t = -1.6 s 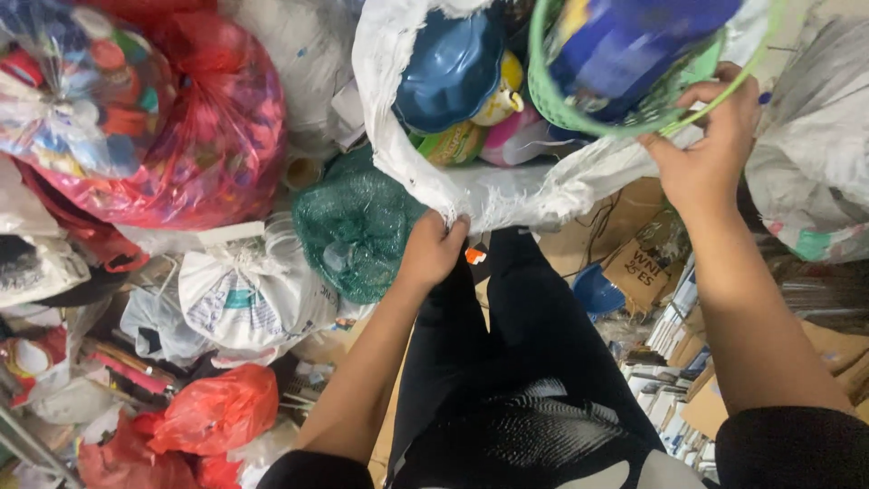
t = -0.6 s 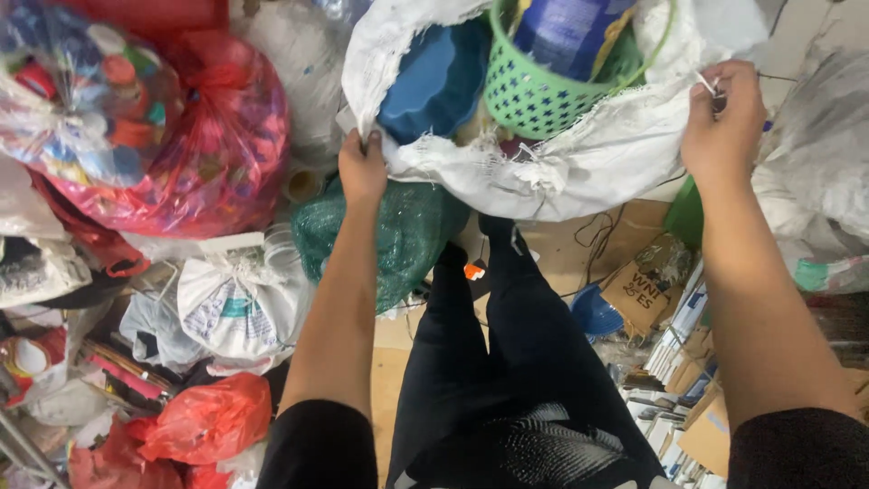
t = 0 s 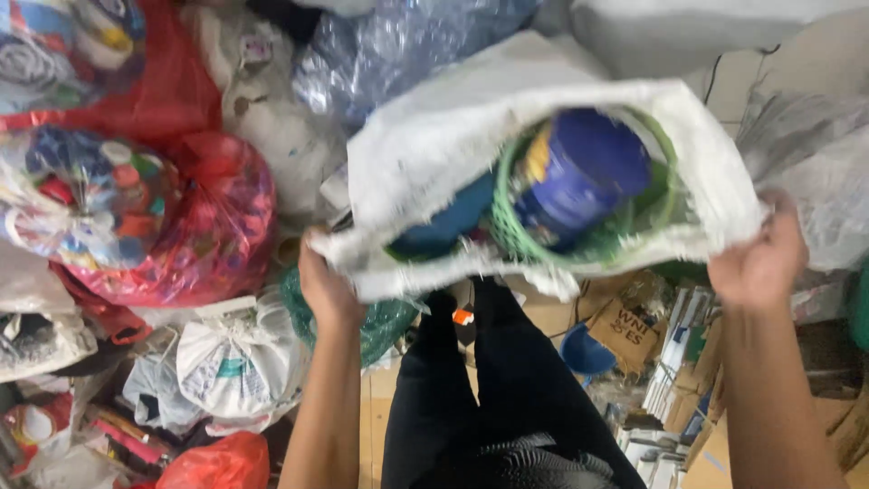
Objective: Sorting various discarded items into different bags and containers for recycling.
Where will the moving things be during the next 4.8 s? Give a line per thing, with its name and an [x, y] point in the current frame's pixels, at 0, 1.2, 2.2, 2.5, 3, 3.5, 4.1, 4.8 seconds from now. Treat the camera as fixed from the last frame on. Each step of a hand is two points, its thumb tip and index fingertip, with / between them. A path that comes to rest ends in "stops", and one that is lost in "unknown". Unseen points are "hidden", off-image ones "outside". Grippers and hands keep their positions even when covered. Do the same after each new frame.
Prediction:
green plastic basket with blue tin: [584, 183] [539, 93] [612, 101] stops
large white woven sack: [536, 183] [493, 151] [554, 140] stops
green mesh bag: [369, 315] [369, 315] [369, 315] [369, 315] [349, 324] [370, 304] [376, 311] [349, 325]
left hand: [311, 243]/[329, 235] [373, 164]/[374, 129] [417, 346]/[409, 317] [389, 375]/[359, 355] [421, 362]/[403, 344] [382, 332]/[383, 347] [389, 391]/[391, 384] [361, 379]/[356, 376]
right hand: [779, 204]/[758, 188] [581, 162]/[618, 137] [613, 238]/[649, 199] [528, 328]/[547, 293] [364, 367]/[340, 352] [423, 365]/[420, 358] [421, 352]/[413, 334] [410, 338]/[415, 326]

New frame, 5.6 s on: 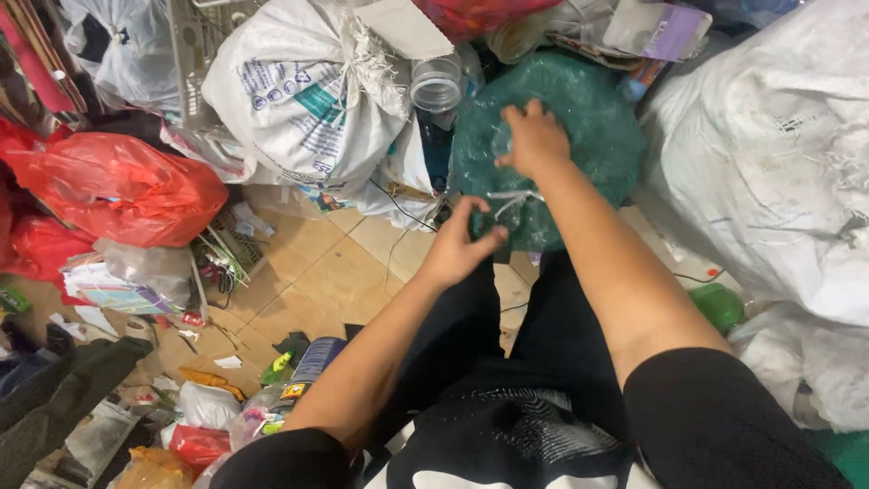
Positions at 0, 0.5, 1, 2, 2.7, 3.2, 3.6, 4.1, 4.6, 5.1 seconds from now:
green mesh bag: [550, 149] [544, 138] [555, 159] [565, 194] [595, 207] [579, 149] [573, 112] [571, 114] [598, 119] [560, 154]
small clear plastic container: [505, 140] [519, 198] hidden hidden hidden hidden hidden hidden hidden hidden
purple and clear plastic package: [657, 30] [657, 30] [657, 30] [657, 30] [657, 30] [657, 30] [657, 30] [657, 30] [657, 30] [623, 77]
left hand: [502, 231]/[484, 211] [468, 176]/[469, 184] [502, 214]/[493, 206] [492, 245]/[486, 232] [524, 248]/[510, 236] [521, 212]/[518, 207] [522, 176]/[520, 163] [518, 163]/[517, 144] [538, 144]/[541, 131] [490, 221]/[495, 212]
right hand: [503, 164]/[504, 112] [527, 190]/[538, 176] [567, 254]/[593, 240] [609, 328]/[606, 316] [627, 292]/[640, 286] [626, 105]/[628, 109] [606, 42]/[610, 51] [616, 26]/[614, 40] [567, 182]/[588, 143] [618, 76]/[633, 58]

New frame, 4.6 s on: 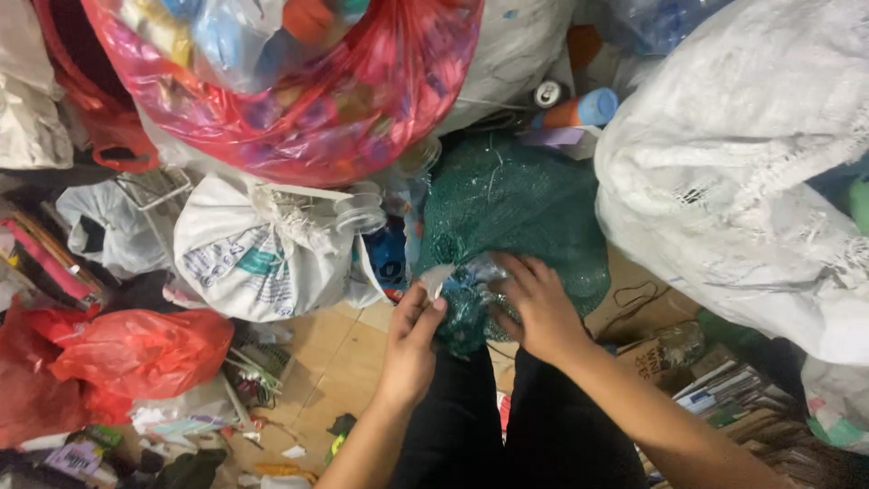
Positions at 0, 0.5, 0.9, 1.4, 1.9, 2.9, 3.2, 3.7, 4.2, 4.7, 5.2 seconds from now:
green mesh bag: [513, 231] [497, 256] [480, 258] [478, 257] [480, 253] [524, 289] [508, 298] [485, 263] [477, 236] [467, 217] [457, 215]
purple and clear plastic package: [557, 136] [549, 137] [540, 132] [533, 148] [532, 134] [483, 358] [525, 286] hidden hidden hidden hidden
orange and blue bottle: [576, 111] [576, 111] [576, 111] [576, 111] [576, 111] [576, 111] [576, 111] [576, 111] [576, 111] [551, 107] [510, 110]
left hand: [442, 302]/[447, 277] [439, 358]/[442, 344] [433, 359]/[438, 344] [429, 358]/[434, 342] [433, 355]/[435, 340] [441, 323]/[447, 315] [467, 346]/[467, 326] [460, 398]/[462, 364] [420, 329]/[408, 291] [416, 320]/[413, 298] [406, 307]/[403, 283]
right hand: [496, 315]/[501, 278] [537, 151]/[546, 128] [540, 137]/[565, 116] [543, 172]/[565, 121] [546, 157]/[565, 128] [482, 365]/[482, 339] [553, 255]/[573, 251] [503, 303]/[501, 292] [482, 276]/[502, 274] [544, 120]/[573, 87] [501, 143]/[534, 100]

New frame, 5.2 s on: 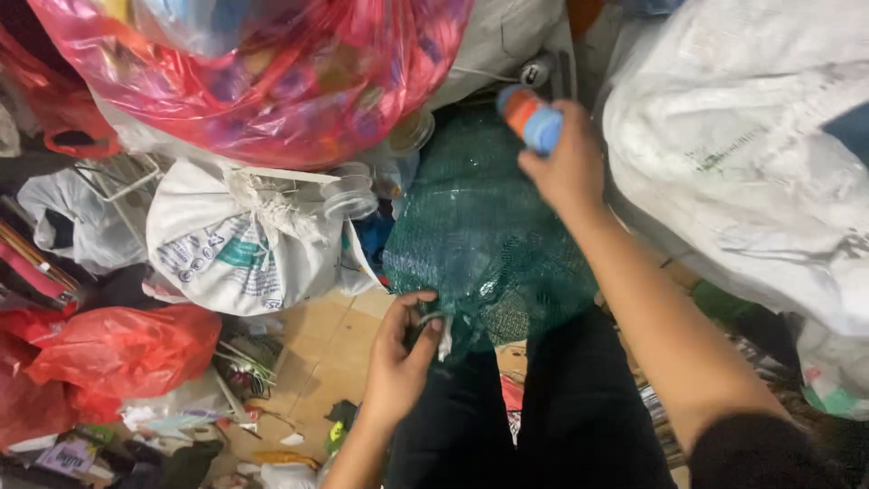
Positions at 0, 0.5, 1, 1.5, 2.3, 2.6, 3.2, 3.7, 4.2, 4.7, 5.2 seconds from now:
green mesh bag: [486, 231] [523, 294] [519, 293] [529, 288] [496, 275] [449, 230] [442, 241] [504, 243] [511, 303] [514, 350] [507, 304]
orange and blue bottle: [531, 118] [564, 386] [478, 354] hidden hidden hidden hidden [454, 251] [466, 285] [481, 325] [470, 272]
white drink can: [536, 72] [536, 72] [536, 72] [536, 72] [536, 72] [536, 72] [523, 88] [590, 323] hidden hidden hidden
left hand: [438, 329]/[432, 304] [451, 349]/[447, 314] [461, 377]/[462, 346] [454, 366]/[454, 334] [437, 368]/[420, 330] [399, 327]/[386, 301] [394, 319]/[382, 302] [412, 259]/[413, 252] [460, 329]/[460, 311] [425, 340]/[431, 325] [416, 309]/[429, 292]
right hand: [524, 153]/[557, 107] [625, 441]/[634, 390] [472, 375]/[483, 333] [445, 283]/[458, 283] [526, 179]/[531, 166] [520, 89]/[530, 83] [526, 74]/[522, 82] [562, 287]/[572, 248] [467, 320]/[465, 283] [532, 406]/[536, 355] [578, 344]/[602, 331]

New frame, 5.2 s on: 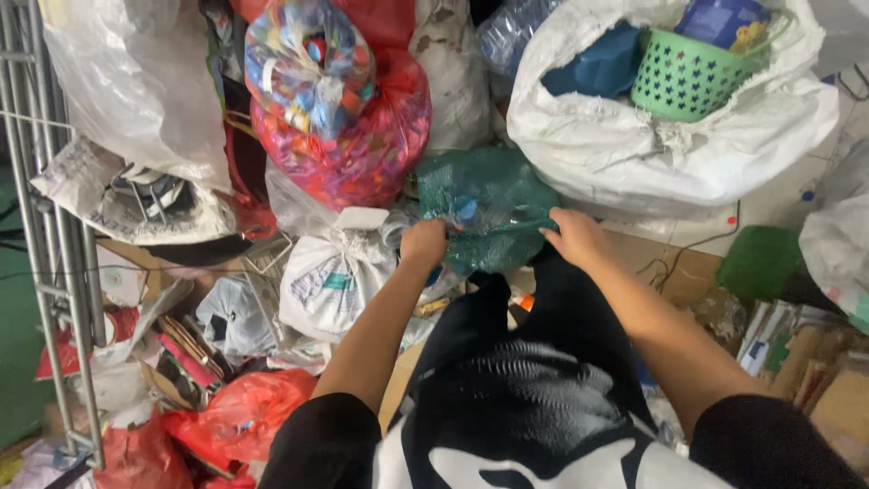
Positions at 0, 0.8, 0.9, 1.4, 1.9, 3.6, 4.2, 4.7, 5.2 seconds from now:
green mesh bag: [486, 211] [477, 191] [478, 189] [472, 194] [460, 191] [480, 201] stops
left hand: [442, 238]/[449, 232] [451, 212]/[450, 202] [455, 204]/[443, 192] [454, 236]/[403, 203] [466, 201]/[431, 180] [466, 226]/[460, 214] outside outside outside
right hand: [542, 230]/[554, 219] [542, 202]/[548, 195] [542, 195]/[541, 190] [519, 214]/[563, 186] [486, 200]/[493, 194] outside outside outside unknown

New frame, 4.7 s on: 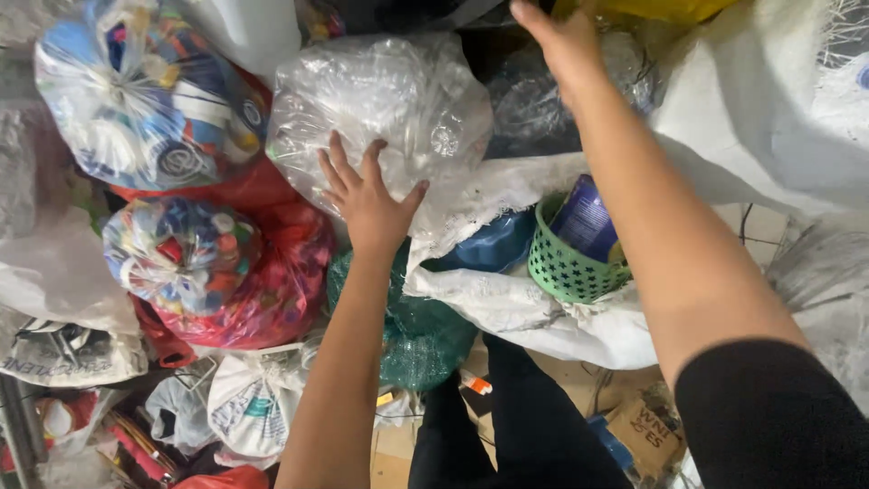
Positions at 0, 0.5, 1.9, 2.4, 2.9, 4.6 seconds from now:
clear bag of transparent plastics: [380, 129] [390, 127] [334, 234] stops
black fabric bag of cans: [421, 14] hidden [264, 368] [317, 330] [277, 280] [218, 243]
left hand: [424, 187]/[381, 145] [421, 194]/[369, 158] [327, 443]/[280, 398] [315, 401]/[264, 381] [314, 361]/[287, 354] [399, 365]/[386, 346]

